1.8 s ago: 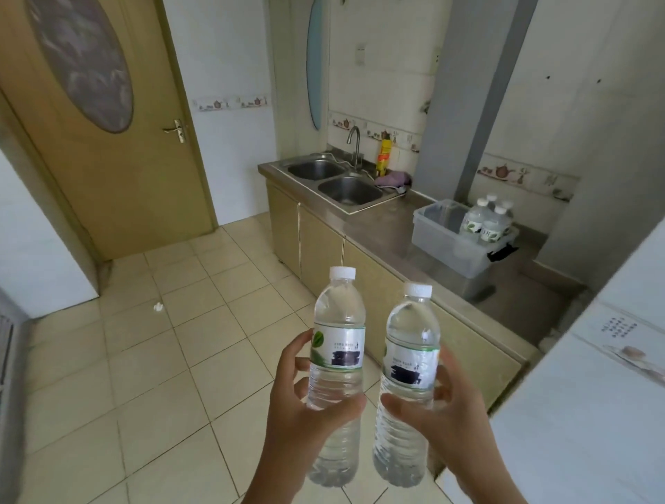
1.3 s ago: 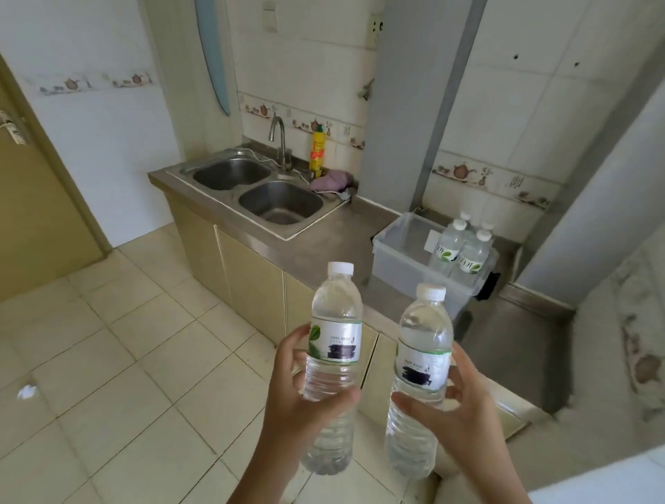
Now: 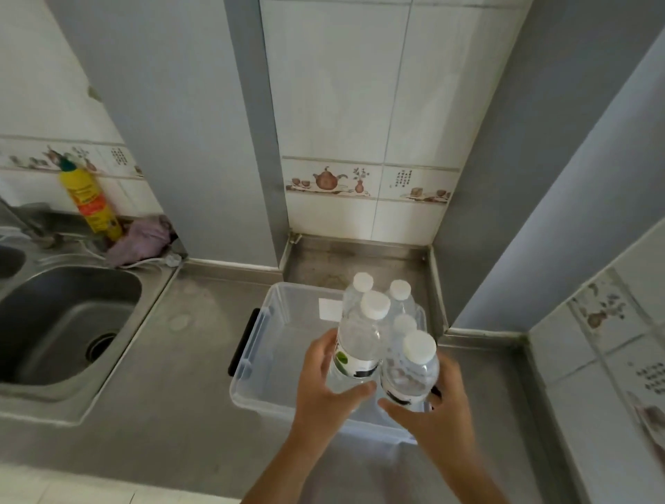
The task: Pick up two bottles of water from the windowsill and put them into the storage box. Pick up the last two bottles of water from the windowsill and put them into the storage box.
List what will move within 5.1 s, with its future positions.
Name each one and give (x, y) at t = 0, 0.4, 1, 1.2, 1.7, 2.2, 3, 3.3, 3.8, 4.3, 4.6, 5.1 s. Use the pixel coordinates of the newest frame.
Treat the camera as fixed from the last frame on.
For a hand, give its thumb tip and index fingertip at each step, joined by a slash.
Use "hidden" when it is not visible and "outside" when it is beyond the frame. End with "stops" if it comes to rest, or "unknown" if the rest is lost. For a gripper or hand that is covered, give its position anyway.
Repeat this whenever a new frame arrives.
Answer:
clear water bottle with green leaf label: (359, 351) (359, 374) (354, 379) (347, 378) (347, 378) (346, 385) (346, 385) hidden hidden hidden hidden hidden
clear water bottle with white label: (408, 374) (408, 384) (398, 390) (393, 391) (391, 390) (390, 396) (390, 396) hidden hidden hidden hidden hidden
left hand: (376, 389)/(344, 334) (370, 404)/(353, 360) (375, 416)/(347, 353) (375, 407)/(343, 335) (371, 392)/(353, 354) (362, 393)/(356, 339) outside unknown
right hand: (379, 410)/(413, 354) (378, 417)/(415, 365) (368, 416)/(409, 368) (366, 426)/(406, 367) (377, 404)/(399, 371) (408, 426)/(440, 396) unknown

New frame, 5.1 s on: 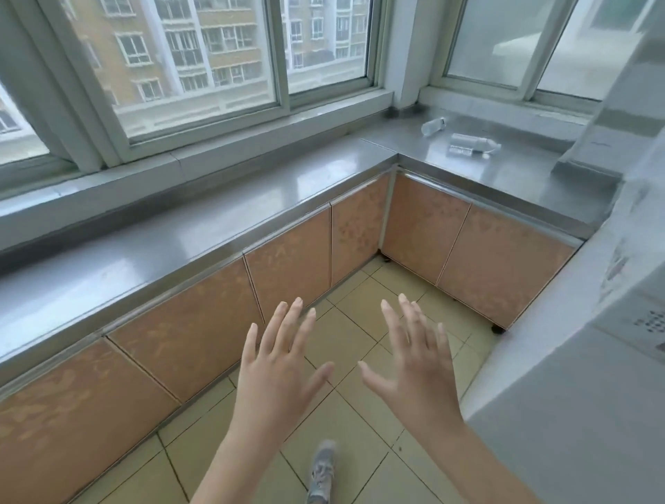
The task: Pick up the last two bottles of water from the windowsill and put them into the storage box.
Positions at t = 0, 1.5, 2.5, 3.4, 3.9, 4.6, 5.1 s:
clear water bottle with green leaf label: (433, 126) (433, 126) (433, 126) (439, 124) (445, 114) (498, 90) (530, 117)
clear water bottle with orange-marked label: (475, 143) (475, 143) (475, 143) (469, 146) (473, 138) (515, 119) (534, 154)
left hand: (330, 363)/(309, 315) (424, 134)/(417, 127) (461, 141)/(464, 132) (441, 127)/(441, 117) (449, 115)/(446, 107) (497, 96)/(507, 82) (519, 121)/(556, 111)
right hand: (362, 364)/(386, 308) (437, 134)/(447, 129) (468, 132)/(479, 133) (465, 134)/(482, 139) (468, 129)/(487, 127) (503, 114)/(533, 100) (519, 142)/(557, 124)

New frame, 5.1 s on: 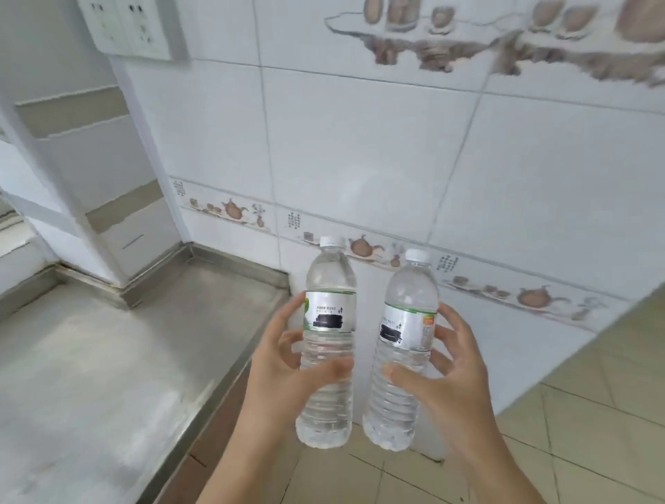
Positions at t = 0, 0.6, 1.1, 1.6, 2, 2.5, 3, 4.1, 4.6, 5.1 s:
clear water bottle with green leaf label: (328, 343) outside outside outside outside outside outside outside outside outside
clear water bottle with orange-marked label: (403, 349) outside outside outside outside outside outside outside outside outside
left hand: (355, 371)/(311, 293) outside outside outside outside outside outside outside outside outside
right hand: (385, 374)/(432, 306) outside outside outside outside outside outside outside outside outside

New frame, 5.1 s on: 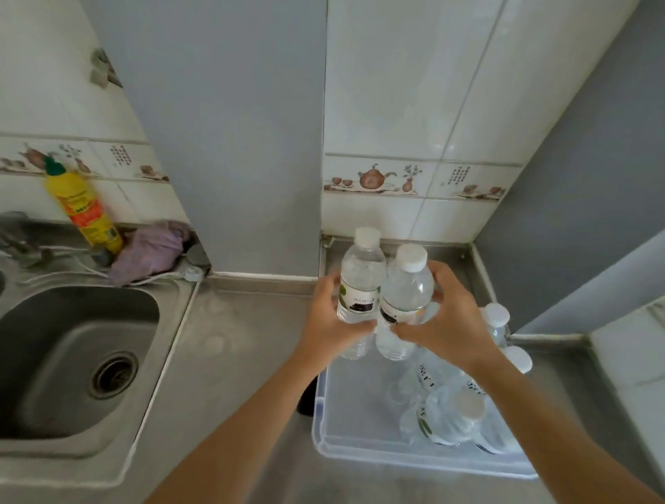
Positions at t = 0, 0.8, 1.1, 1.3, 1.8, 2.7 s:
clear water bottle with green leaf label: (359, 294) (352, 319) (350, 320) (353, 320) (354, 329) (354, 329)
clear water bottle with orange-marked label: (402, 302) (391, 323) (386, 331) (390, 329) (391, 335) (391, 335)
left hand: (380, 324)/(353, 273) (361, 351)/(347, 301) (359, 352)/(342, 299) (373, 343)/(346, 282) (369, 299)/(380, 294) (370, 300)/(374, 278)
right hand: (392, 331)/(412, 269) (394, 341)/(387, 288) (393, 341)/(382, 293) (396, 341)/(390, 291) (422, 309)/(410, 285) (399, 320)/(405, 281)

